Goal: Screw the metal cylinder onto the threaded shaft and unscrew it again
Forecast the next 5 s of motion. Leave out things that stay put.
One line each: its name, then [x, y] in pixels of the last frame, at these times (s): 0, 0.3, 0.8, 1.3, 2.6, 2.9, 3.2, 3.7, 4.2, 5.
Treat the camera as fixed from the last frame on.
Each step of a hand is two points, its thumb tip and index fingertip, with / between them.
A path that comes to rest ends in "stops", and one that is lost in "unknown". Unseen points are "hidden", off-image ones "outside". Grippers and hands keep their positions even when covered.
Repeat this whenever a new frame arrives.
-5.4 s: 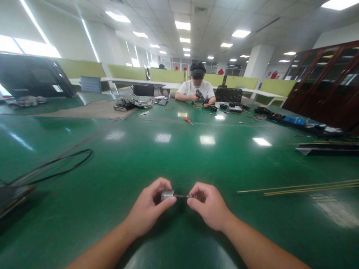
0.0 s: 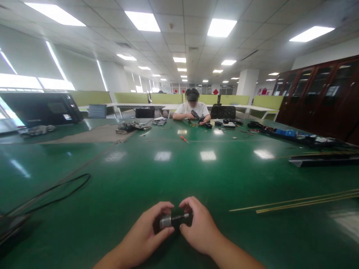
left hand: [171, 228]/[174, 210] [175, 231]/[175, 222] [176, 229]/[177, 222] [175, 230]/[176, 223] [176, 229]/[176, 221] [175, 230]/[176, 221] [175, 229]/[176, 221] [175, 228]/[175, 219] stops
right hand: [187, 228]/[181, 210] [187, 231]/[180, 219] [183, 232]/[177, 222] [183, 229]/[176, 226] [182, 227]/[179, 227] [183, 227]/[179, 227] [182, 226]/[179, 227] [181, 225]/[180, 225] stops

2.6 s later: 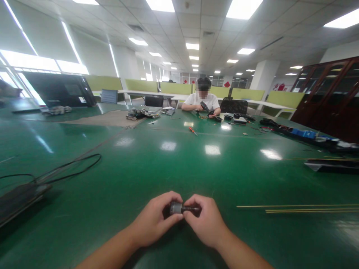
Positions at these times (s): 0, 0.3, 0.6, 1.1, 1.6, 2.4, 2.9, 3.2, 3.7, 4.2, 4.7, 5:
metal cylinder with dark threaded shaft: [183, 208] [183, 208] [183, 208] [183, 207] [182, 206] [182, 205] [182, 205] [181, 205] [180, 204] stops
left hand: [181, 214]/[182, 207] [181, 215]/[182, 207] [181, 215]/[182, 207] [181, 213]/[181, 206] [181, 213]/[181, 205] [180, 212]/[180, 204] [181, 212]/[180, 204] [180, 210]/[180, 203] [180, 210]/[179, 204] [179, 209]/[179, 202] stops
right hand: [188, 214]/[184, 213] [188, 214]/[184, 213] [188, 213]/[185, 214] [187, 211]/[185, 212] [186, 211]/[186, 212] [186, 209]/[187, 213] [187, 209]/[188, 214] [187, 208]/[189, 213] [187, 207]/[189, 212] stops

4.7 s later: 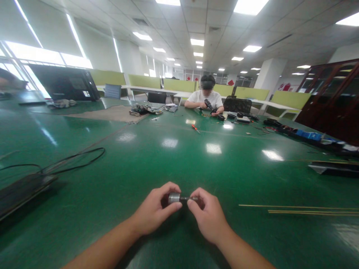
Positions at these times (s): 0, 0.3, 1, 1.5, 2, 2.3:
metal cylinder with dark threaded shaft: [181, 198] [181, 197] [180, 196] [179, 196] [172, 185] [169, 179]
left hand: [181, 204]/[180, 197] [181, 202]/[180, 196] [180, 202]/[179, 196] [179, 201]/[178, 195] [174, 190]/[163, 189] [173, 186]/[159, 191]
right hand: [190, 201]/[192, 207] [191, 201]/[193, 206] [193, 199]/[194, 206] [193, 198]/[195, 204] [197, 193]/[199, 208] [200, 191]/[198, 209]

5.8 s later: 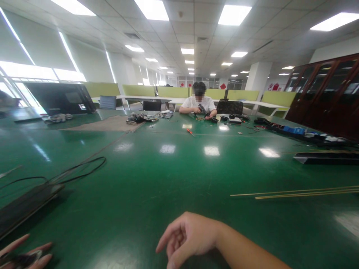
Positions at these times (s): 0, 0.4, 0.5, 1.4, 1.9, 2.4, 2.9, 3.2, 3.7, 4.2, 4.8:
metal cylinder with dark threaded shaft: hidden [139, 217] [162, 209] [180, 198] stops
right hand: outside/[158, 256] [177, 221]/[174, 208] [187, 203]/[184, 191] [187, 208]/[183, 198] [184, 206]/[180, 201] [184, 205]/[181, 203] stops

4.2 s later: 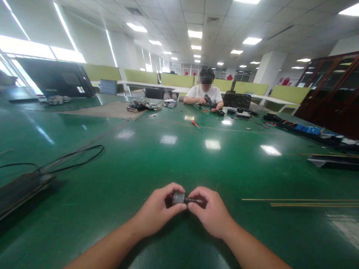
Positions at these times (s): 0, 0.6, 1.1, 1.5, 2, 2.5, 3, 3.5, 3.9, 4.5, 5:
left hand: [185, 205]/[184, 197] [185, 204]/[184, 196] [185, 203]/[184, 196] [185, 203]/[184, 195] [185, 202]/[183, 195] [185, 202]/[183, 195] [184, 201]/[183, 194] [184, 201]/[183, 195] [184, 200]/[182, 194] [182, 198]/[181, 192] [182, 198]/[180, 191]
right hand: [191, 205]/[189, 204] [191, 204]/[189, 204] [190, 203]/[190, 204] [190, 203]/[190, 205] [191, 202]/[191, 203] [191, 202]/[191, 203] [191, 202]/[191, 202] [191, 202]/[190, 202] [191, 202]/[191, 202] [192, 199]/[192, 201] [192, 196]/[193, 202]

